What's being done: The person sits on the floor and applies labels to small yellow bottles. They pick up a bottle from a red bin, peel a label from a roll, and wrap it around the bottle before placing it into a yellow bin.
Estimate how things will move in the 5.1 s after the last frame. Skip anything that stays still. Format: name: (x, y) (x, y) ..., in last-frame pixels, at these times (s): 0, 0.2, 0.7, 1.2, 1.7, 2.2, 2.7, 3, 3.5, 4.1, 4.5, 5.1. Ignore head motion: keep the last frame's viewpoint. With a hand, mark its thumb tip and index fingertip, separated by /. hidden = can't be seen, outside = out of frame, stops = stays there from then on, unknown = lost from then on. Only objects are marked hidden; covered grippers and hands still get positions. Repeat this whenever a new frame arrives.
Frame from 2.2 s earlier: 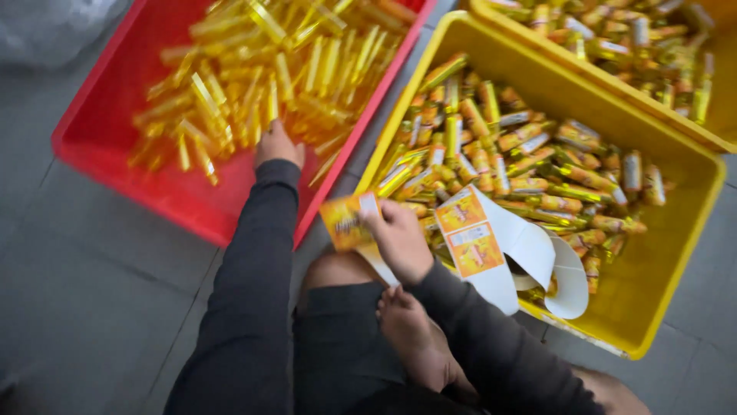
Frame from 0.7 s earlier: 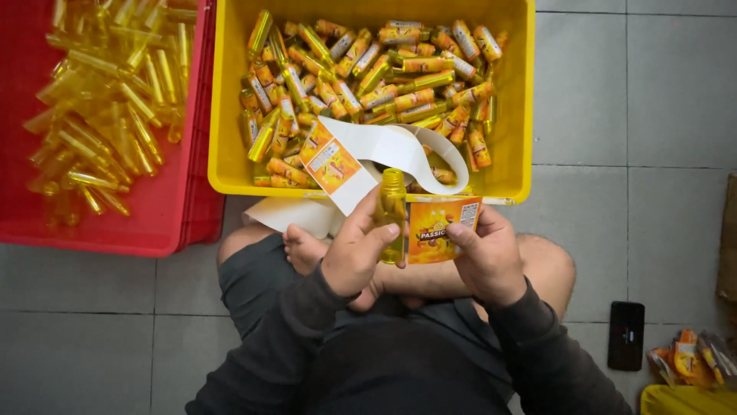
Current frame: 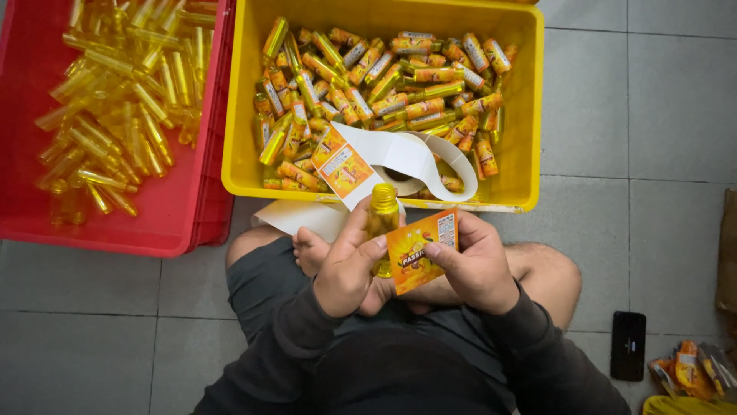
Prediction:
small yellow bottle: (383, 228) (379, 230) (380, 236) (380, 234) (380, 227) (387, 219) (390, 221) (392, 224) (395, 225) (402, 233) (398, 235) (397, 226)
orange Passion label: (423, 250) (423, 251) (435, 248) (433, 250) (433, 243) (440, 241) (435, 240) (434, 240) (433, 242) (439, 248) (427, 253) (430, 241)
left hand: (383, 244)/(388, 191) (380, 245)/(386, 193) (375, 244)/(380, 193) (376, 244)/(382, 191) (382, 239)/(386, 184) (381, 234)/(389, 178) (386, 232)/(396, 178) (389, 232)/(402, 178) (393, 236)/(406, 180) (438, 291)/(414, 192) (415, 251)/(414, 201) (424, 261)/(405, 192)
right hand: (425, 246)/(429, 230) (427, 249)/(430, 233) (445, 239)/(441, 225) (441, 242)/(439, 228) (445, 233)/(442, 222) (449, 228)/(445, 215) (440, 232)/(443, 220) (440, 233)/(443, 221) (440, 234)/(443, 222) (445, 238)/(445, 231) (437, 244)/(437, 237) (439, 228)/(438, 225)

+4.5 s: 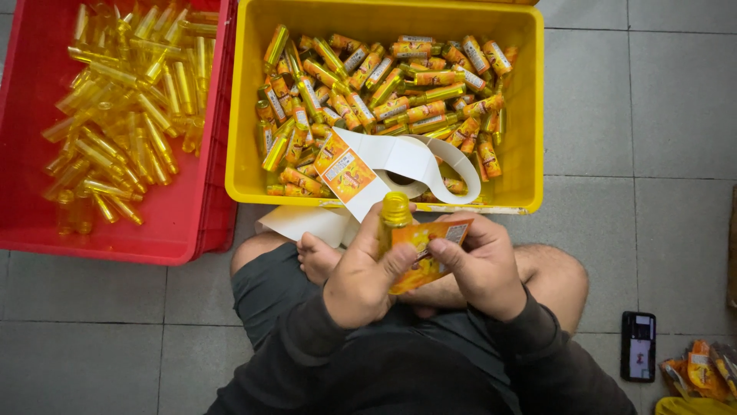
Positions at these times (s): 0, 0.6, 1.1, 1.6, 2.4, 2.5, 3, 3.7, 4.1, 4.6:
small yellow bottle: (396, 235) (396, 226) (386, 212) (385, 214) stops
orange Passion label: (426, 252) (429, 241) (410, 220) (408, 223) (409, 223) (409, 223) (401, 226) stops
left hand: (413, 250)/(412, 201) (423, 260)/(403, 192) (386, 200)/(400, 182) (390, 212)/(395, 194) (406, 245)/(396, 198) (402, 241)/(394, 194) (389, 214)/(392, 194) (404, 253)/(402, 210) (396, 238)/(398, 210) (402, 251)/(379, 194)
right hand: (435, 243)/(435, 236) (438, 227)/(437, 225) (432, 208)/(429, 217) (429, 213)/(425, 220) (434, 216)/(431, 223) (432, 216)/(429, 223) (418, 224)/(416, 229) stops

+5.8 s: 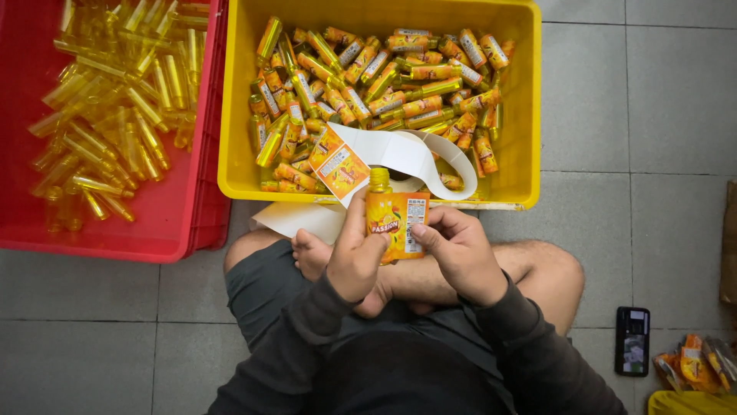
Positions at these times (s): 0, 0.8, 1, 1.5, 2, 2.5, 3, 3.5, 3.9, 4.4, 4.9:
small yellow bottle: (380, 213) (381, 219) (377, 222) (372, 225) (369, 221) (372, 218) (371, 219) (365, 218) (366, 214) (361, 216) (352, 220)
orange Passion label: (397, 226) (394, 228) (395, 235) (388, 236) (386, 231) (386, 226) (384, 224) (375, 222) (376, 219) (366, 222) (354, 227)
left hand: (382, 240)/(375, 186) (385, 234)/(388, 196) (380, 222)/(386, 202) (386, 227)/(386, 211) (390, 224)/(387, 216) (389, 226)/(382, 205) (391, 229)/(381, 209) (383, 225)/(376, 209) (384, 225)/(372, 199) (384, 216)/(379, 209) (372, 221)/(371, 213)
right hand: (414, 227)/(414, 231) (411, 228)/(409, 231) (402, 236)/(402, 239) (396, 243)/(396, 244) (393, 240)/(394, 242) (395, 234)/(393, 237) (390, 237)/(389, 240) (384, 240)/(382, 240) (386, 238)/(385, 238) (384, 245)/(385, 245) (379, 250)/(380, 249)

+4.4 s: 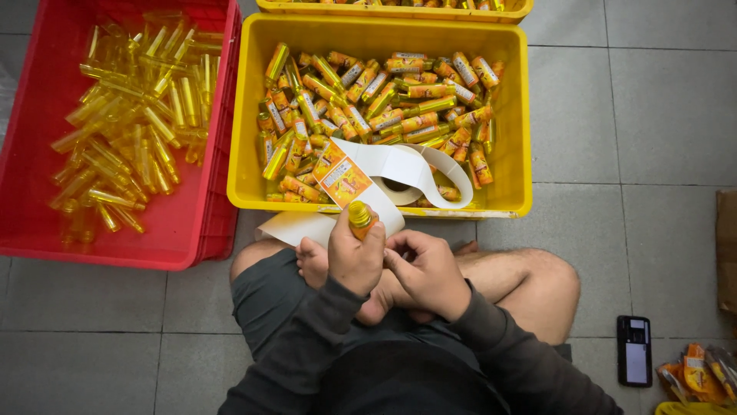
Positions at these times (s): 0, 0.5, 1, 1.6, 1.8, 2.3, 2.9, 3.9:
small yellow bottle: (362, 225) (353, 229) (349, 229) (350, 232) (349, 234) (357, 239) (346, 220) hidden
left hand: (382, 225)/(378, 218) (372, 230)/(371, 222) (371, 232)/(365, 220) (361, 215)/(349, 213) (360, 211)/(352, 217) (367, 222)/(366, 229) (332, 188)/(344, 205) (281, 202)/(277, 193)
right hand: (383, 252)/(385, 253) (379, 257)/(379, 255) (380, 254)/(380, 252) (369, 253)/(381, 223) (374, 237)/(378, 227) (378, 224)/(373, 227) (430, 227)/(412, 218) (251, 249)/(227, 287)

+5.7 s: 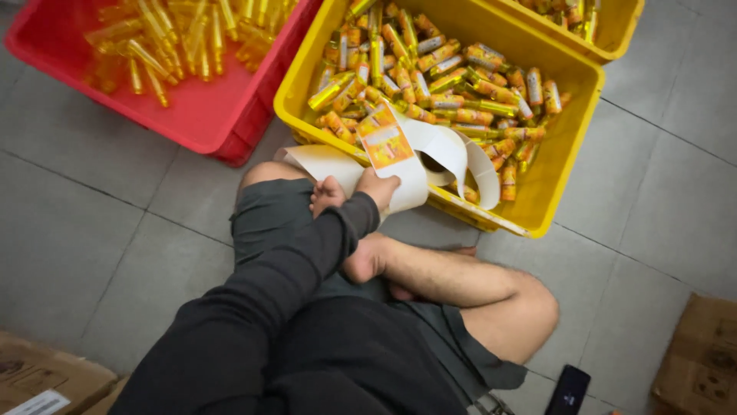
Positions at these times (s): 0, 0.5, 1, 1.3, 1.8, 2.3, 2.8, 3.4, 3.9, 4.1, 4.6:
label roll with trailing white backing strip: (428, 161) (446, 174) (450, 183) (460, 184) (458, 180) (455, 181) (463, 164) stops
orange Passion label: (387, 146) (430, 186) (432, 207) (443, 216) (423, 221) (499, 221) (416, 212) (286, 177) (288, 137) (317, 156) (363, 145)
left hand: (404, 178)/(391, 170) (425, 232)/(422, 208) (421, 251)/(423, 221) (417, 256)/(428, 235) (412, 257)/(418, 257) (407, 237)/(415, 218) (426, 244)/(413, 181) (266, 179)/(244, 141) (224, 66)/(213, 45) (223, 57)/(219, 43) (301, 135)/(296, 101)

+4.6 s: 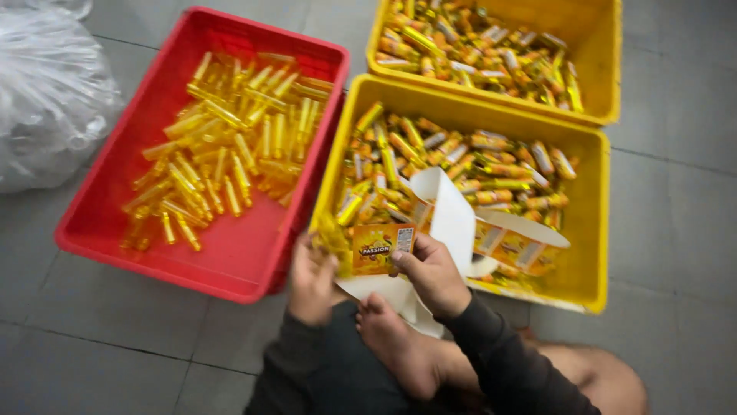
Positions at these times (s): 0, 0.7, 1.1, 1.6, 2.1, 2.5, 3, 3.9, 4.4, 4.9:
orange Passion label: (382, 249) (569, 343) (582, 341) (569, 336) (572, 328) (573, 329) (569, 328) (562, 333) stops
small yellow bottle: (330, 242) (514, 328) (516, 323) (519, 320) (520, 314) (522, 311) (522, 308) (520, 311) (527, 313) (540, 323)
left hand: (329, 261)/(318, 230) (519, 345)/(511, 294) (510, 342)/(510, 288) (514, 325)/(502, 274) (524, 323)/(510, 269) (515, 314)/(505, 265) (518, 314)/(506, 265) (512, 315)/(506, 269) (521, 319)/(515, 273) (536, 330)/(531, 278)
right hand: (398, 259)/(389, 250) (575, 356)/(575, 334) (597, 345)/(587, 325) (579, 343)/(573, 320) (584, 337)/(574, 314) (585, 336)/(576, 313) (592, 327)/(575, 309) (575, 330)/(567, 315) stops

